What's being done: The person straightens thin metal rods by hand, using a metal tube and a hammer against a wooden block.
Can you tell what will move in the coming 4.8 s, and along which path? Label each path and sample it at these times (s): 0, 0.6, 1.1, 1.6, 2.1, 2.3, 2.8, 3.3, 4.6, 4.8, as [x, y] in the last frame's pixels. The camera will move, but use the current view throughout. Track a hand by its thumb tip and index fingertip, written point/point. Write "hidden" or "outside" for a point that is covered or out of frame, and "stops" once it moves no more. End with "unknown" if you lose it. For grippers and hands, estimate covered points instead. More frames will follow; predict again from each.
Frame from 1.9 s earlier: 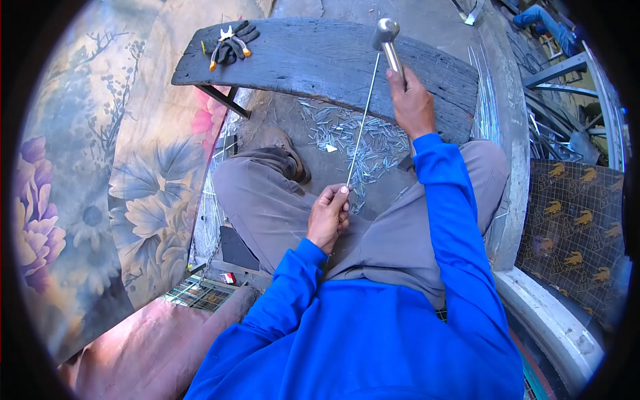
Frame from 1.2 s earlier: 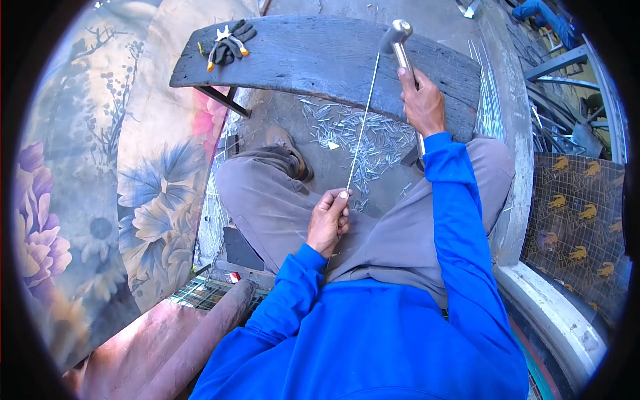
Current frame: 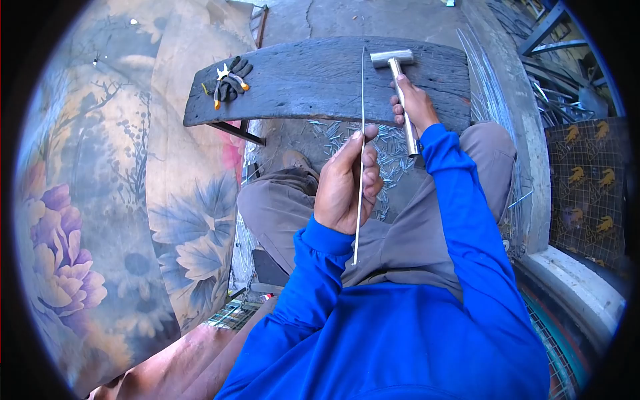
steel hammer with metal tube handle: [402, 96] [400, 71] [388, 78] [382, 92] [388, 100] [382, 112] [396, 108] [418, 104] [425, 111] [423, 111]
thin metal rod: [362, 155] [356, 144] [354, 146] [353, 146] [356, 145] [359, 146] [365, 149] [366, 165] [432, 152] [425, 165]
left hand: [353, 136]/[373, 131] [345, 194]/[349, 196] [344, 194]/[348, 196] [343, 194]/[346, 195] [347, 193]/[349, 194] [350, 194]/[351, 195] [356, 195]/[358, 196] [356, 192]/[367, 195] [416, 105]/[431, 127] [414, 133]/[432, 146]
right hand: [400, 76]/[391, 88] [390, 68]/[390, 67] [379, 75]/[384, 70] [374, 94]/[380, 80] [383, 104]/[388, 95] [378, 119]/[383, 104] [392, 110]/[394, 96] [411, 98]/[413, 106] [423, 89]/[414, 96] [421, 90]/[413, 97]

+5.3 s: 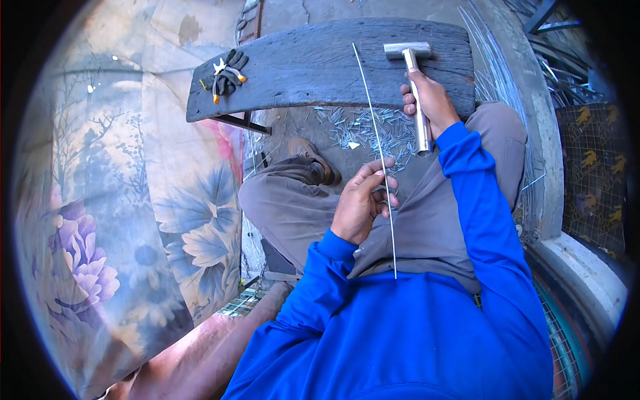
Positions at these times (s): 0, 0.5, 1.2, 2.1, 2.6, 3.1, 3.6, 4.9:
steel hammer with metal tube handle: [416, 92] [415, 92] [405, 91] [399, 86] [399, 86] [399, 86] [399, 83] [396, 88]
thin metal rod: [382, 158] [381, 160] [368, 161] [337, 127] [562, 48] [539, 157] [527, 116] [570, 151]
left hand: [379, 174]/[391, 163] [377, 168]/[387, 160] [370, 168]/[368, 167] [337, 125]/[337, 113] [407, 91]/[393, 76] [421, 87]/[401, 62] [420, 86]/[401, 64] [416, 88]/[399, 63]
right hand: [412, 69]/[405, 79] [411, 70]/[404, 80] [399, 70]/[393, 79] [349, 138]/[346, 134] [572, 98]/[565, 86] [538, 205]/[539, 201] [544, 146]/[543, 139] [570, 183]/[571, 180]

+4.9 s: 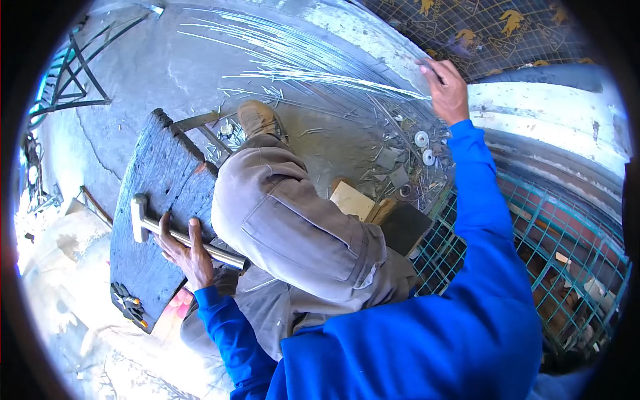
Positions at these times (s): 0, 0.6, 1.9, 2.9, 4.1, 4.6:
thin metal rod: [392, 33] [375, 19] [346, 7] stops
small bunch of thin metal rods: hidden hidden hidden hidden [335, 27] [322, 81]
left hand: [191, 221]/[164, 215] [193, 217]/[165, 213] [163, 224]/[154, 214] stops
right hand: [424, 70]/[423, 63] [422, 54]/[422, 48] [363, 57]/[366, 51] [311, 77]/[314, 74] [367, 54]/[373, 44] [362, 87]/[368, 76]

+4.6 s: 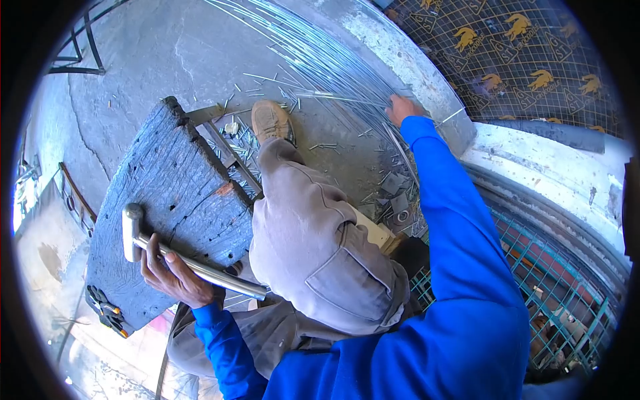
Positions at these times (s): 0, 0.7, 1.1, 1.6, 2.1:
small bunch of thin metal rods: [345, 98] [351, 89] [384, 53] hidden hidden
right hand: [386, 114]/[393, 103] [390, 108]/[397, 98] [406, 92]/[414, 93] [417, 96]/[423, 91] [405, 162]/[414, 155]

